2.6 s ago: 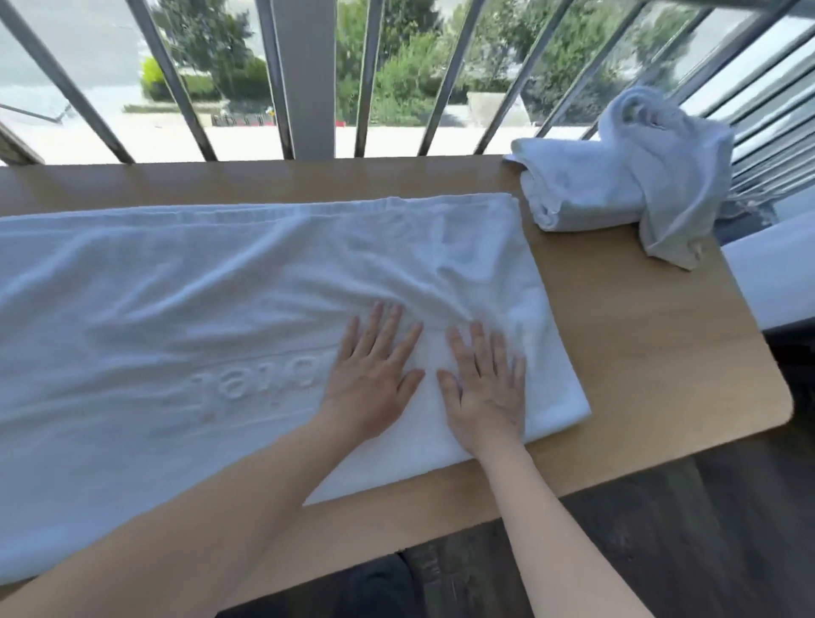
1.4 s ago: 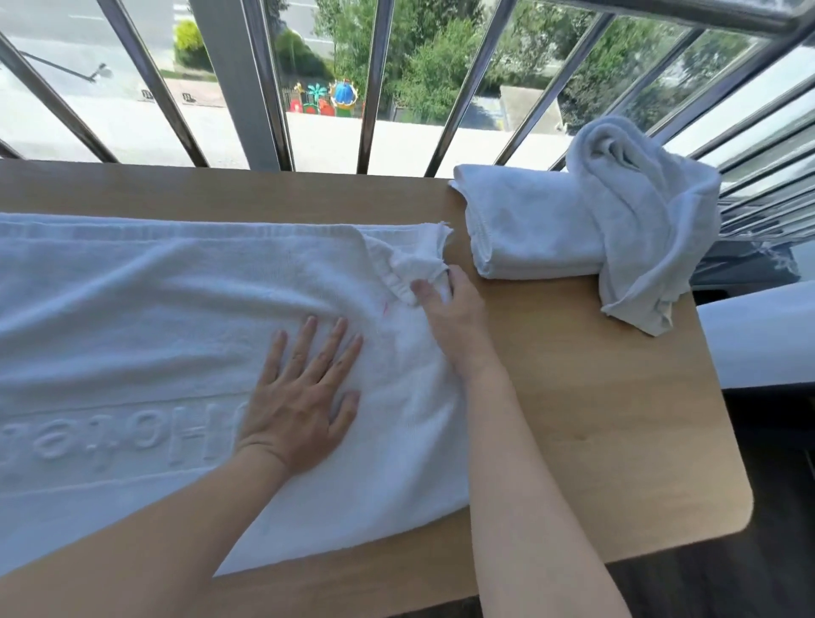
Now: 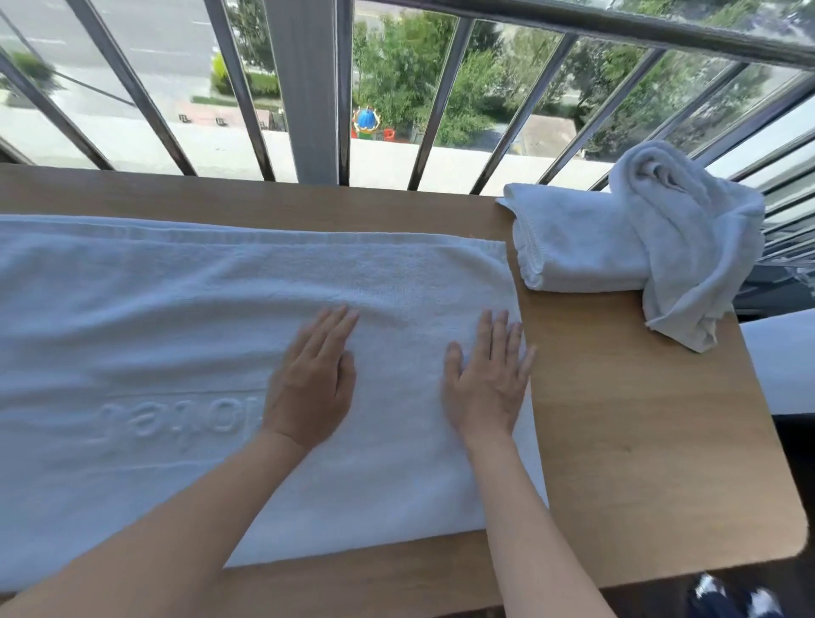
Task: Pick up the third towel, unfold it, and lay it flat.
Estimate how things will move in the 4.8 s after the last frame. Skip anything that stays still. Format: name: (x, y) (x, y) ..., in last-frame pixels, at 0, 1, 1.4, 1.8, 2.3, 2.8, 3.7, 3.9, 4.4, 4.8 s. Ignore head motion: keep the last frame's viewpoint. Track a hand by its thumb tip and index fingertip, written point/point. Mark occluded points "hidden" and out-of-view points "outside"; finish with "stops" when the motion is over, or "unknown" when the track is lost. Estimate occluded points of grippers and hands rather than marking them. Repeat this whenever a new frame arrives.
left hand: (343, 352)/(349, 312) (291, 321)/(287, 277) (290, 318)/(287, 275) (295, 330)/(288, 282) (289, 355)/(284, 302) (162, 407)/(149, 354) (155, 295)/(170, 251) (147, 270)/(157, 229) (132, 270)/(129, 226) (98, 362)/(96, 305)
right hand: (460, 343)/(490, 312) (358, 332)/(369, 288) (337, 416)/(350, 364) (369, 448)/(391, 398) (358, 455)/(381, 406) (231, 390)/(264, 338) (204, 337)/(235, 289) stops

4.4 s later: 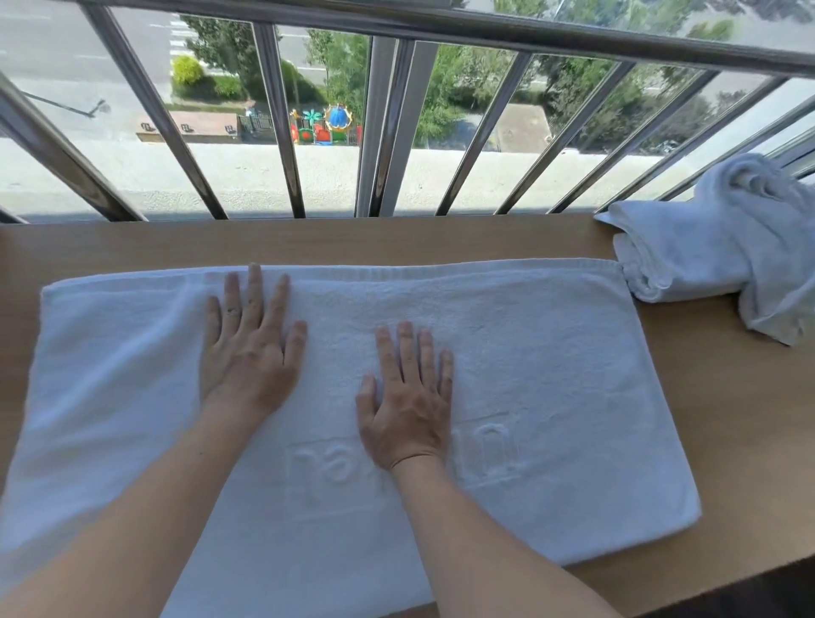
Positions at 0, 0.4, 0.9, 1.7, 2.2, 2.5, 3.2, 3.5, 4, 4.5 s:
white towel with embossed Hotel lettering: (350, 414) (350, 414) (350, 414) (350, 414) (350, 414) (350, 414) (350, 414) (350, 414) (350, 414) (423, 385)
left hand: (295, 322)/(277, 276) (278, 418)/(262, 359) (175, 336)/(146, 287) (187, 499)/(156, 437) (229, 530)/(187, 467) (347, 494)/(323, 434) (502, 450)/(483, 388) (580, 413)/(570, 353) (643, 299)/(624, 261) (668, 276)/(623, 279)
right hand: (370, 378)/(389, 328) (370, 378)/(389, 328) (373, 378)/(389, 328) (374, 377)/(390, 330) (364, 388)/(385, 342) (375, 473)/(382, 421) (571, 435)/(580, 389) (624, 407)/(635, 369) (652, 416)/(659, 424) (647, 423)/(626, 414)

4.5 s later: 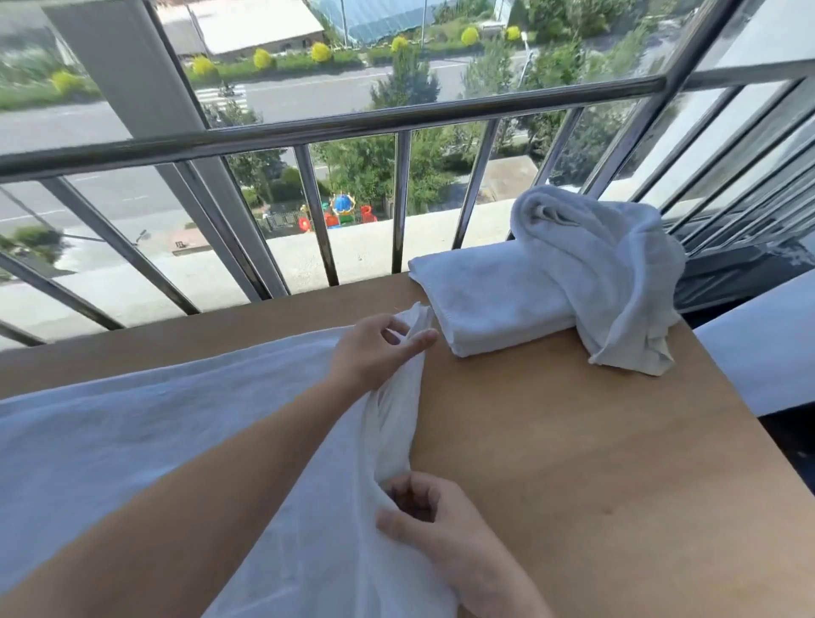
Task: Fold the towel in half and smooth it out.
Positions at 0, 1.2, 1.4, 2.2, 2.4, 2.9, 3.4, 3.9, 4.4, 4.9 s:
white towel with embossed Hotel lettering: (216, 491) outside outside (47, 570) (21, 573) (32, 571) outside outside outside outside
left hand: (436, 332)/(410, 339) outside outside outside outside outside outside outside outside outside
right hand: (373, 520)/(373, 506) outside outside outside outside outside outside outside outside outside

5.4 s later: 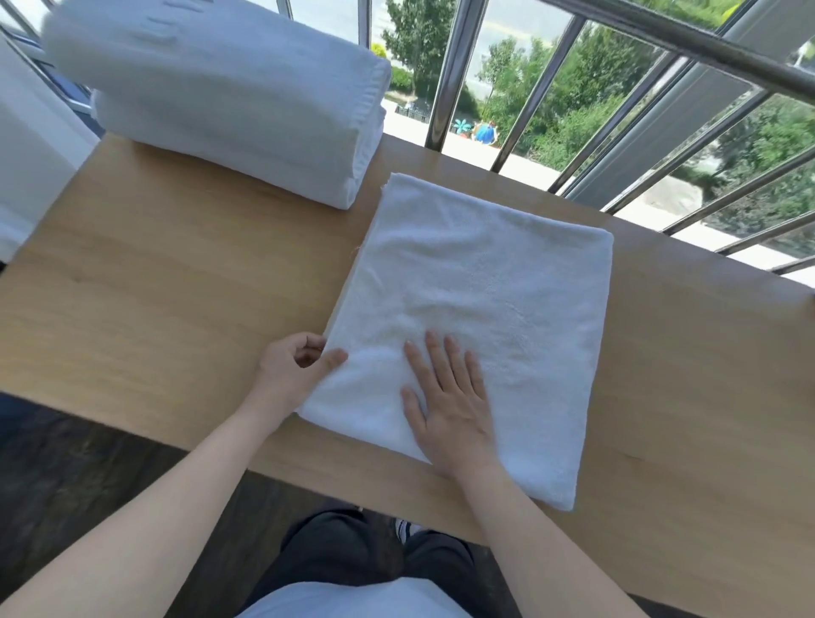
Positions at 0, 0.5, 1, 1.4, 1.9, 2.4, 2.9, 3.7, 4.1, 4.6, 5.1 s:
white towel with embossed Hotel lettering: (469, 331) (467, 324) (517, 335) (555, 335) (570, 330) (572, 336) (565, 337) stops
left hand: (347, 353)/(335, 350) (375, 404)/(355, 381) (418, 358)/(370, 323) (485, 357)/(456, 318) (509, 377)/(494, 335) (541, 376)/(531, 329) (560, 337)/(547, 292) (549, 337)/(540, 290) (549, 335)/(537, 290) (555, 344)/(548, 298) (541, 324)/(554, 292)
right hand: (410, 387)/(417, 340) (468, 361)/(460, 329) (524, 364)/(530, 323) (547, 384)/(569, 343) (548, 401)/(569, 359) (574, 405)/(557, 389) (591, 381)/(579, 346) (640, 255)/(651, 227) (592, 339)/(622, 308) (642, 372)/(680, 353) (543, 351)/(575, 327)

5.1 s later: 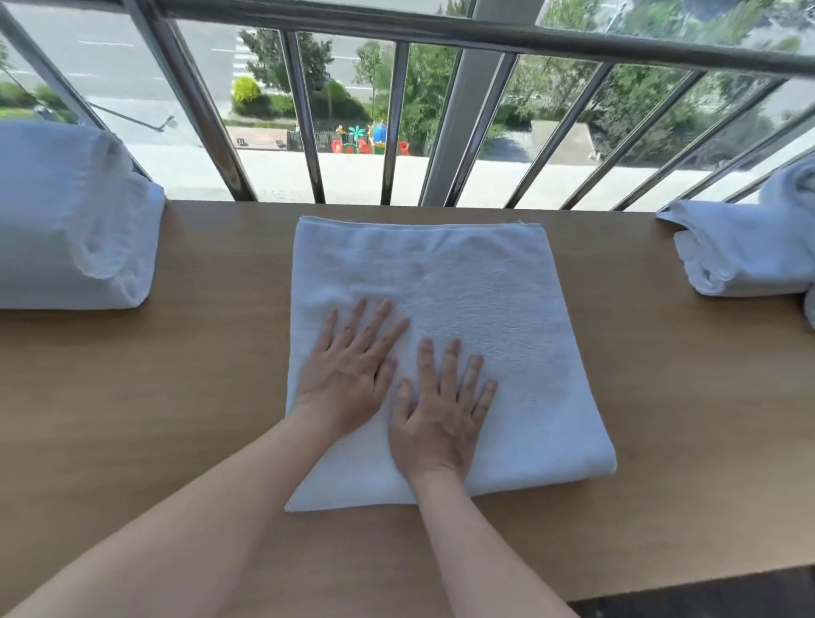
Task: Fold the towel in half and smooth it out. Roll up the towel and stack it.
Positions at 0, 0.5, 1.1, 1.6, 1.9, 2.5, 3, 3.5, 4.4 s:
white towel with embossed Hotel lettering: (436, 357) (436, 357) (436, 357) (436, 357) (436, 357) (436, 357) (436, 368) (443, 364) (442, 282)
left hand: (392, 356)/(400, 314) (383, 265)/(376, 224) (391, 322)/(377, 274) (380, 451)/(362, 399) (377, 468)/(361, 411) (345, 516)/(339, 455) (330, 530)/(317, 478) (316, 447)/(306, 410) (310, 233)/(298, 288)
right hand: (406, 383)/(433, 343) (395, 388)/(433, 341) (410, 380)/(431, 342) (403, 401)/(418, 354) (427, 452)/(443, 398) (483, 487)/(513, 424) (489, 505)/(488, 437) (517, 441)/(519, 436) (459, 206)/(483, 222)

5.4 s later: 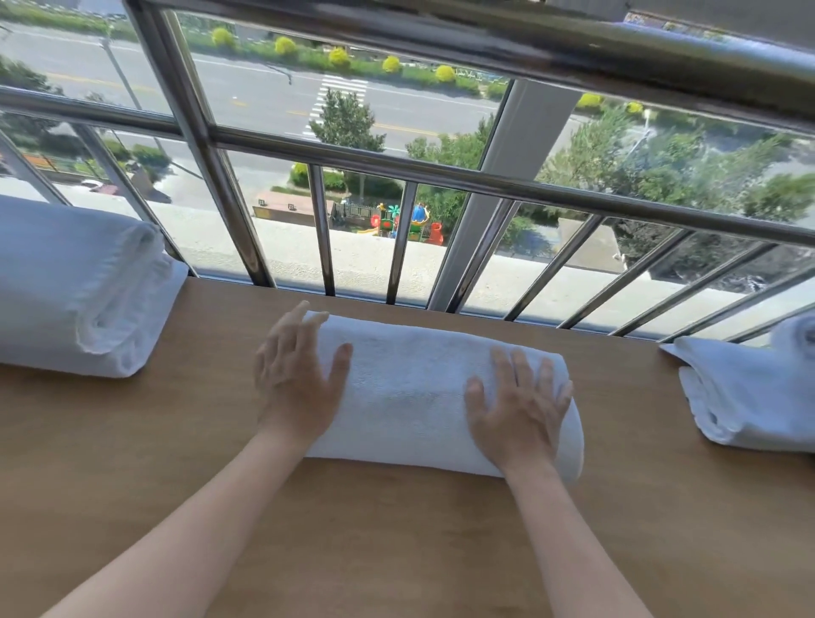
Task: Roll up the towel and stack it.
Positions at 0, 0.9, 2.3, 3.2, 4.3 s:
white towel with embossed Hotel lettering: (433, 398) (433, 398) (418, 396) outside outside
left hand: (343, 346)/(323, 315) (388, 402)/(381, 350) (346, 339)/(285, 308) outside outside
right hand: (476, 380)/(497, 352) (421, 390)/(433, 346) (514, 361)/(554, 348) (178, 257)/(271, 244) (10, 160)/(131, 178)

